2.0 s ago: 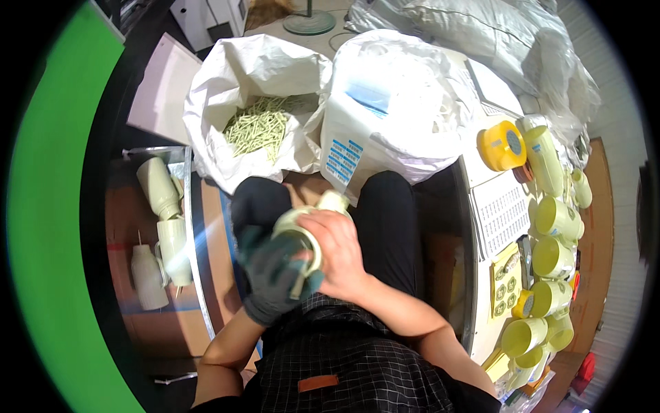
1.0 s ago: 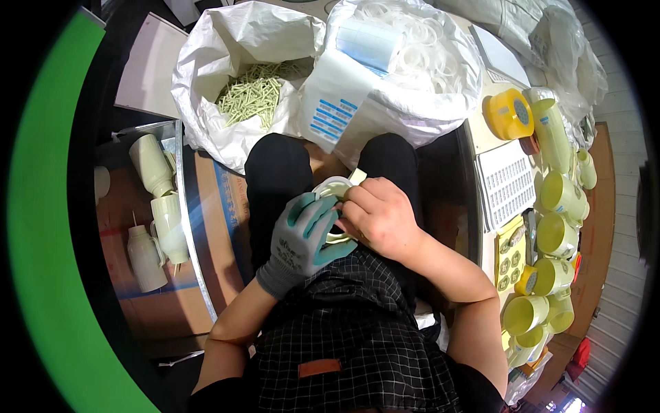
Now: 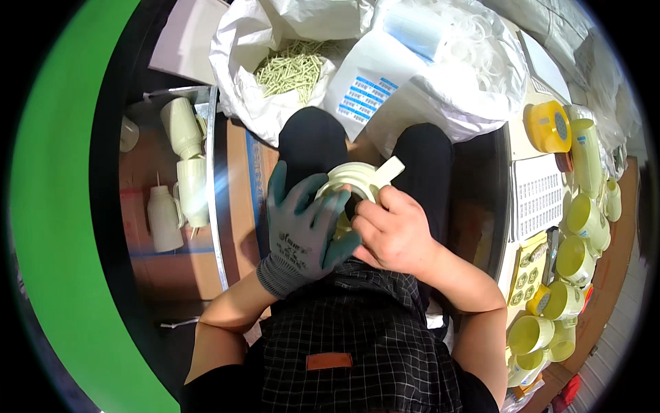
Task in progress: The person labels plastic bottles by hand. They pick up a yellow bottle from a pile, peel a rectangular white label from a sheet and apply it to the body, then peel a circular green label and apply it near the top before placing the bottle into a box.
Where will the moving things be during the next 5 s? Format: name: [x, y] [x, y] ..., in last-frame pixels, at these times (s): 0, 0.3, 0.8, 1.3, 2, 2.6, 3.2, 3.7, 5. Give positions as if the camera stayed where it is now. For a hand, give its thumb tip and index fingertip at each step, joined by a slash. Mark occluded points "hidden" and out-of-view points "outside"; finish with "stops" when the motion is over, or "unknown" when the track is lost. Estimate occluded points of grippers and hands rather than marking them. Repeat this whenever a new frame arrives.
pale yellow plastic flask with handle: [354, 196] [357, 197] [361, 202] [362, 209] [362, 209] [394, 217] [381, 214] [370, 222] [393, 181]
strip of blue barcode labels: [368, 89] [368, 89] [368, 89] [369, 88] [384, 66] [383, 85] stops
small blue barcode label: hidden hidden hidden hidden hidden [362, 200] [340, 189] hidden hidden
small metal blade: hidden hidden hidden hidden hidden hidden hidden [550, 262] [526, 283]
translucent silicone ring: [351, 192] [358, 196] [360, 206] [362, 215] [362, 215] hidden hidden hidden hidden
left hand: [361, 231]/[347, 183] [349, 197]/[349, 179] [361, 194]/[362, 181] [355, 80]/[344, 52] [364, 106]/[369, 93] [355, 216]/[353, 202] [324, 203]/[315, 190] [347, 238]/[353, 207] [491, 276]/[515, 265]
right hand: [363, 249]/[364, 228] [361, 243]/[370, 226] [361, 244]/[372, 224] [396, 117]/[409, 98] [400, 104]/[393, 96] [400, 291]/[439, 233] [391, 277]/[432, 235] [372, 157]/[385, 131] [515, 281]/[522, 279]

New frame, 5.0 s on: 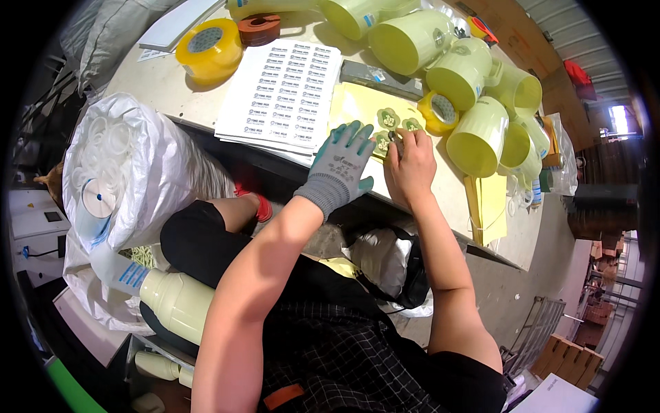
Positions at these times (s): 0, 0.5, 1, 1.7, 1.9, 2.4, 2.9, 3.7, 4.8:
pale yellow plastic flask with handle: [186, 306] [186, 306] [200, 313] [202, 306] [199, 309] [207, 312] [214, 307] [205, 302] [212, 323]
green flower-shaped sticker: [397, 145] [353, 117] [213, 320] [222, 311] [223, 312] [211, 293] [227, 310] [220, 315] [214, 303]
small metal blade: [395, 138] [348, 150] [212, 345] [225, 332] [226, 332] [212, 339] [216, 339] [222, 339] [255, 149]
left hand: [369, 179]/[371, 138] [365, 224]/[370, 208] [261, 338]/[219, 345] [261, 336]/[231, 334] [259, 338]/[225, 336] [154, 283]/[135, 269] [160, 288]/[147, 282] [258, 346]/[225, 337] [153, 282]/[133, 278]
right hand: [393, 144]/[396, 133] [366, 153]/[355, 128] [242, 326]/[215, 335] [252, 317]/[223, 324] [254, 317]/[225, 323] [245, 311]/[217, 307] [259, 321]/[230, 328] [250, 322]/[222, 329] [278, 143]/[280, 136]

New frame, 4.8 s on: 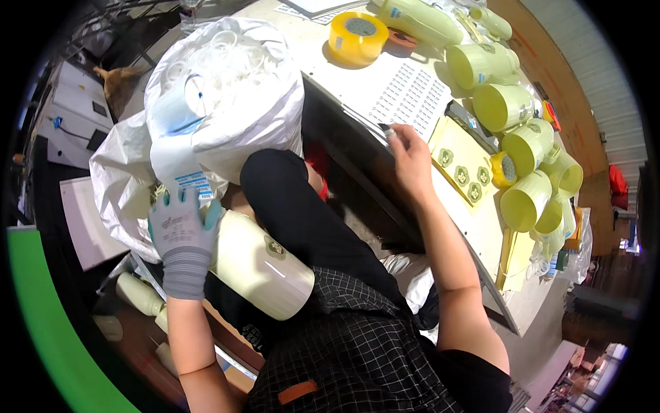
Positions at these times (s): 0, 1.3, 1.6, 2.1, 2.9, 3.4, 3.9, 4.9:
pale yellow plastic flask with handle: [258, 266] [251, 245] [251, 245] [254, 251] [248, 252] [240, 245] [502, 81] hidden
pale yellow plastic flask with handle: [163, 318] [163, 318] [163, 318] [163, 318] [163, 318] [163, 318] [163, 318] [163, 344]
rectangular brand logo label: hidden [388, 123] [339, 162] [251, 241] [257, 242] [230, 237] hidden hidden
small metal blade: [387, 130] [396, 125] [313, 182] [265, 224] [305, 178] [288, 302] hidden hidden
left hand: [219, 199]/[197, 186] [363, 129]/[366, 109] [335, 259]/[330, 242] [277, 282]/[268, 275] [278, 280]/[257, 263] [243, 278]/[222, 267] [267, 289]/[252, 265] [180, 337]/[179, 335]
right hand: [389, 137]/[390, 132] [382, 121]/[397, 127] [308, 185]/[323, 182] [255, 239]/[273, 218] [283, 200]/[305, 184] [284, 318]/[259, 279] [511, 119]/[523, 110] [337, 159]/[330, 130]

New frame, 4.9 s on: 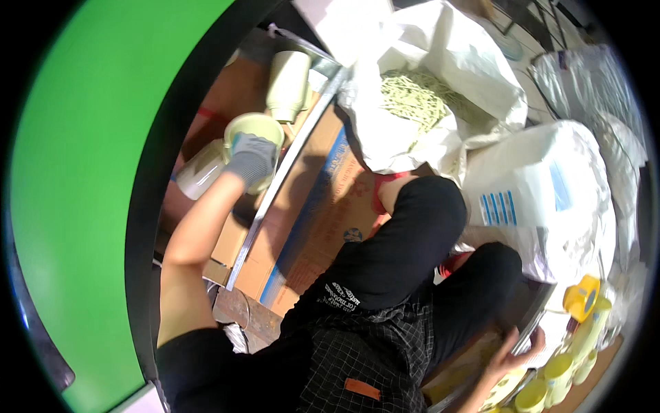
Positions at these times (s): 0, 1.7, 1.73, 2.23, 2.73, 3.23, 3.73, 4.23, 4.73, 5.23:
pale yellow plastic flask with handle: [254, 145] [523, 203] [521, 209] [468, 300] [460, 292] [465, 294] [463, 296] [457, 293] [451, 292] [451, 292]
strip of blue barcode labels: [505, 201] [505, 201] [505, 201] [505, 201] [505, 201] [505, 201] [505, 201] [505, 201] [509, 188] [514, 201]
translucent silicone ring: hidden hidden hidden [514, 261] [456, 286] [461, 293] [459, 295] stops
left hand: [267, 160]/[267, 156] [466, 225]/[488, 159] [465, 237]/[489, 174] [446, 316]/[483, 267] [442, 314]/[444, 285] [450, 293]/[469, 275] [473, 281]/[473, 270] [454, 278]/[462, 272] [496, 197]/[506, 166] [504, 202]/[512, 191]
right hand: [518, 330]/[539, 327] [535, 223]/[564, 217] [551, 223]/[573, 222] [524, 266]/[528, 267] [429, 327]/[451, 315] [432, 319]/[457, 313] [431, 319]/[454, 317] [430, 321]/[451, 319] [501, 232]/[523, 224] [503, 212]/[512, 199]

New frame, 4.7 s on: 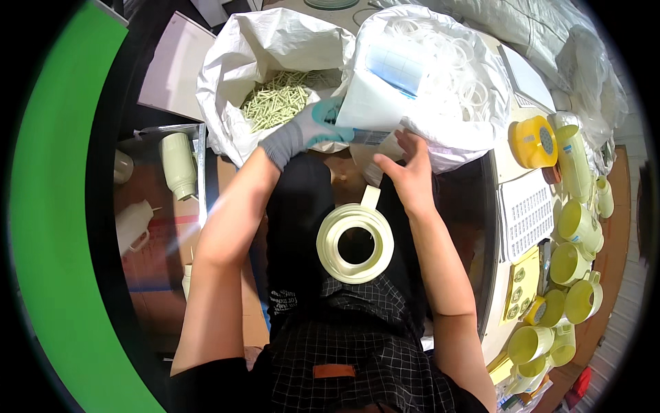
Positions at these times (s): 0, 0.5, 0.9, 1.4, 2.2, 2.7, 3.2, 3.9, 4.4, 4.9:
pale yellow plastic flask with handle: [355, 242] [355, 242] [355, 242] [375, 263] [373, 255] [346, 258] [354, 240] [354, 234] stops
strip of blue barcode labels: [369, 116] [367, 123] [370, 119] [357, 123] stops
small blue barcode label: hidden [351, 133] [350, 130] [343, 173] [331, 236] hidden hidden hidden hidden hidden
rectangular brand logo label: hidden hidden hidden hidden hidden hidden hidden hidden [506, 226] [459, 232]
small metal blade: hidden hidden hidden hidden hidden hidden [530, 300] [522, 227] [510, 225] [489, 207]
translucent silicone ring: [356, 245] [356, 245] [356, 245] [390, 291] hidden hidden hidden hidden hidden hidden
left hand: [351, 134]/[352, 100] [347, 134]/[346, 120] [350, 130]/[343, 118] [363, 262]/[364, 243] [321, 241]/[309, 231] [309, 283]/[312, 255] [377, 258]/[391, 240] [471, 243]/[495, 221] [475, 246]/[497, 224] [447, 283]/[449, 269]
right hand: [377, 157]/[402, 133] [360, 141]/[360, 124] [363, 137]/[362, 121] [429, 264]/[409, 263] [382, 317]/[422, 265] [344, 202]/[366, 176] [527, 302]/[532, 301] [519, 232]/[521, 233] [514, 223]/[515, 231] [488, 208]/[489, 223]

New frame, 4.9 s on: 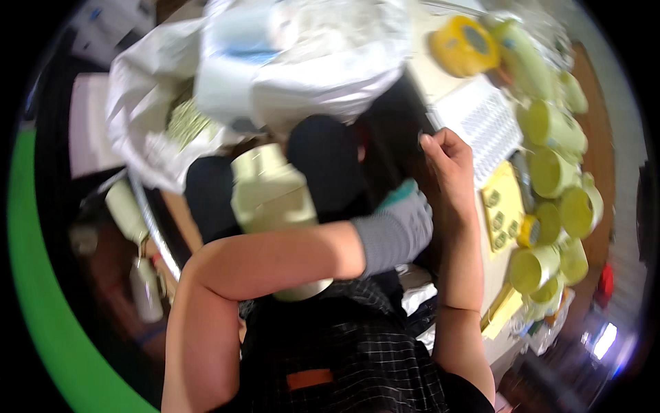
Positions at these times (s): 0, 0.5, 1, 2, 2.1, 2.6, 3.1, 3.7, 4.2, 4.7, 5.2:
pale yellow plastic flask with handle: [276, 212] [285, 222] [286, 224] [274, 236] [266, 243] [296, 215] stops
green flower-shaped sticker: hidden hidden hidden [501, 239] [501, 239] [501, 239] [501, 239] [501, 239] [493, 236] [497, 235] [450, 233]
rectangular brand logo label: [399, 175] [293, 220] [295, 218] hidden hidden hidden hidden hidden hidden hidden hidden
small metal blade: [422, 137] [314, 206] [314, 202] [284, 231] [291, 273] [502, 235] [493, 236] [506, 237] [498, 229] [498, 228] hidden
left hand: [405, 236]/[403, 219] [298, 263]/[294, 262] [292, 266]/[289, 266] [234, 175]/[236, 154] [205, 187]/[217, 170] [451, 217]/[467, 195] [482, 216]/[493, 202] [472, 224]/[492, 199] [478, 228]/[494, 199] [472, 229]/[495, 200] [394, 288]/[402, 277]
right hand: [420, 138]/[430, 155] [297, 215]/[320, 208] [296, 213]/[320, 205] [261, 253]/[280, 226] [286, 284]/[298, 252] [500, 238]/[501, 240] [499, 233]/[500, 234] [500, 229]/[506, 241] [498, 221]/[503, 232] [494, 224]/[504, 235] [454, 223]/[458, 228]

